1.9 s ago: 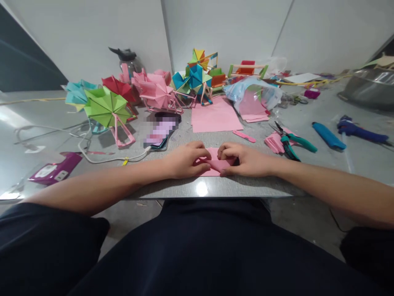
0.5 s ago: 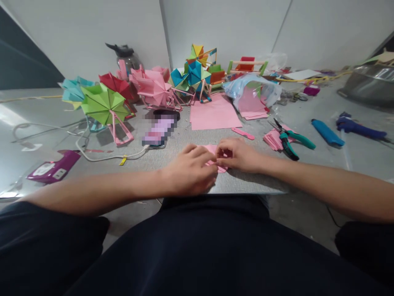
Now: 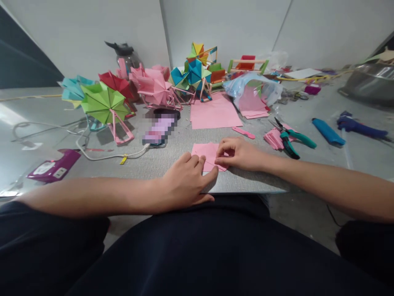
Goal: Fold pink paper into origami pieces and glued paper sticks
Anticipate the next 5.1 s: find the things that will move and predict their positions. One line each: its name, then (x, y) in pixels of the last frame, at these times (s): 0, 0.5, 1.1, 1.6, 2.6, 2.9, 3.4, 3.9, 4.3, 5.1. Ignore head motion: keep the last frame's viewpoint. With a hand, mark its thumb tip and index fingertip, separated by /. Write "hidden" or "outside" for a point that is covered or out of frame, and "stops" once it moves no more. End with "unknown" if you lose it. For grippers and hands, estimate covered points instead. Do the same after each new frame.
folded pink origami paper: (209, 156) (210, 156) (231, 192) (212, 146) (218, 168) (218, 168) (218, 168) (215, 170) (216, 171) (218, 174)
left hand: (212, 199)/(215, 167) (211, 198)/(212, 168) (214, 192)/(212, 197) (210, 152)/(206, 143) (206, 178)/(210, 174) (210, 182)/(212, 165) (201, 172)/(208, 169) (208, 187)/(211, 179) (211, 186)/(214, 180) (207, 185)/(219, 169)
right hand: (214, 162)/(217, 162) (214, 153)/(211, 154) (239, 147)/(228, 157) (218, 157)/(209, 139) (229, 183)/(212, 192) (227, 184)/(208, 192) (229, 176)/(216, 182) (226, 187)/(212, 191) (227, 187)/(216, 190) (227, 179)/(218, 183)

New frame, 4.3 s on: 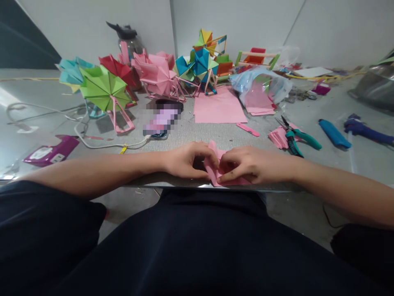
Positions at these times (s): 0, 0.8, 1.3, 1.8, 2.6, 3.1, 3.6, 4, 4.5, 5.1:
left hand: (213, 181)/(215, 175) (208, 180)/(222, 164) (211, 162)/(217, 150) (204, 159)/(212, 156) (205, 166)/(209, 171) unknown
right hand: (228, 183)/(216, 185) (228, 175)/(219, 178) (235, 170)/(214, 176) (231, 159)/(215, 167) (223, 172)/(225, 172) (222, 164)/(225, 170) (218, 171)/(225, 171) (219, 177)/(227, 171) (218, 178)/(228, 172) (221, 173)/(227, 171)

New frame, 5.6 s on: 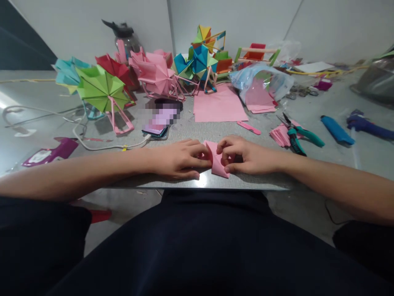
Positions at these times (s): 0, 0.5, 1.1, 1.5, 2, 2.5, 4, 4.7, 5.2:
folded pink origami paper: (217, 159) (216, 158) (214, 158) (214, 158) (215, 158) (218, 173) (211, 152) stops
left hand: (201, 177)/(211, 173) (201, 187)/(215, 173) (197, 169)/(199, 168) (198, 173)/(208, 167) (201, 169)/(208, 165) (202, 187)/(205, 180) (207, 159)/(208, 154) (211, 157)/(207, 153) (210, 153)/(200, 154)
right hand: (223, 171)/(230, 169) (223, 170)/(226, 170) (223, 169)/(226, 170) (221, 178)/(228, 169) (225, 178)/(229, 169) (235, 189)/(234, 185) (223, 155)/(223, 158) (221, 155)/(228, 150) (220, 154)/(229, 149)

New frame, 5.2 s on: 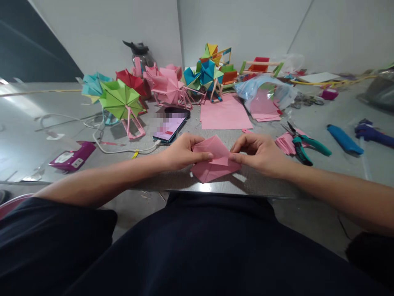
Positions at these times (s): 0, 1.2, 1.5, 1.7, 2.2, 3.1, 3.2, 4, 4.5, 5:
folded pink origami paper: (214, 160) (221, 164) (222, 167) (221, 166) (220, 165) (222, 165) (222, 165) (222, 168) (215, 158) (214, 157)
left hand: (216, 159)/(206, 159) (218, 161)/(216, 160) (218, 160)/(207, 164) (218, 160)/(206, 164) (214, 158)/(204, 163) (218, 161)/(206, 162) (218, 161)/(206, 161) (220, 169)/(211, 171) (210, 157)/(210, 153) (208, 155)/(206, 135)
right hand: (225, 160)/(234, 156) (228, 148)/(238, 144) (228, 147)/(243, 142) (228, 149)/(241, 140) (222, 167)/(228, 142) (224, 150)/(225, 150) (225, 149)/(226, 150) (221, 151)/(226, 156) (224, 157)/(222, 150) (228, 165)/(222, 149)

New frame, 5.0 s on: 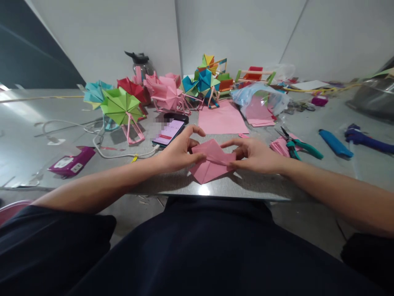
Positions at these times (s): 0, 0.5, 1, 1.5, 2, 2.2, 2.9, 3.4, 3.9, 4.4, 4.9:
folded pink origami paper: (212, 161) (215, 162) (215, 159) (214, 149) (219, 149) (226, 143) (225, 147) (223, 153) (224, 152) (225, 149) (226, 149)
left hand: (206, 158)/(204, 140) (217, 168)/(214, 144) (214, 155)/(211, 133) (210, 144)/(193, 137) (215, 147)/(200, 134) (220, 144)/(208, 137) (205, 145)/(211, 143) (224, 153)/(218, 149) (212, 150)/(213, 149) (213, 151)/(213, 147) (211, 149)/(213, 148)
right hand: (225, 169)/(219, 153) (217, 174)/(212, 170) (218, 171)/(218, 168) (221, 152)/(227, 143) (224, 150)/(227, 148) (231, 143)/(234, 143) (232, 143)/(233, 143) (223, 152)/(225, 147) (229, 148)/(231, 146) (230, 149)/(231, 145) (232, 147)/(233, 147)

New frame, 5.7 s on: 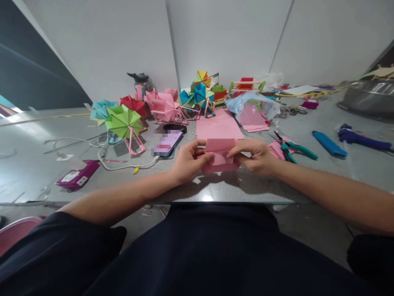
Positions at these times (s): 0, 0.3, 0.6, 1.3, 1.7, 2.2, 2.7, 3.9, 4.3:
left hand: (218, 156)/(211, 147) (219, 155)/(216, 160) (218, 156)/(219, 157) (214, 157)/(220, 159) (215, 157)/(219, 156) (216, 156)/(218, 150) (217, 162)/(222, 160) (225, 165)/(222, 151) (216, 160)/(223, 150)
right hand: (232, 157)/(227, 161) (235, 157)/(227, 163) (231, 158)/(228, 151) (224, 154)/(220, 157) (225, 154)/(229, 158) (226, 151)/(228, 154) (223, 158)/(223, 161) (222, 158)/(216, 155) (222, 154)/(228, 144)

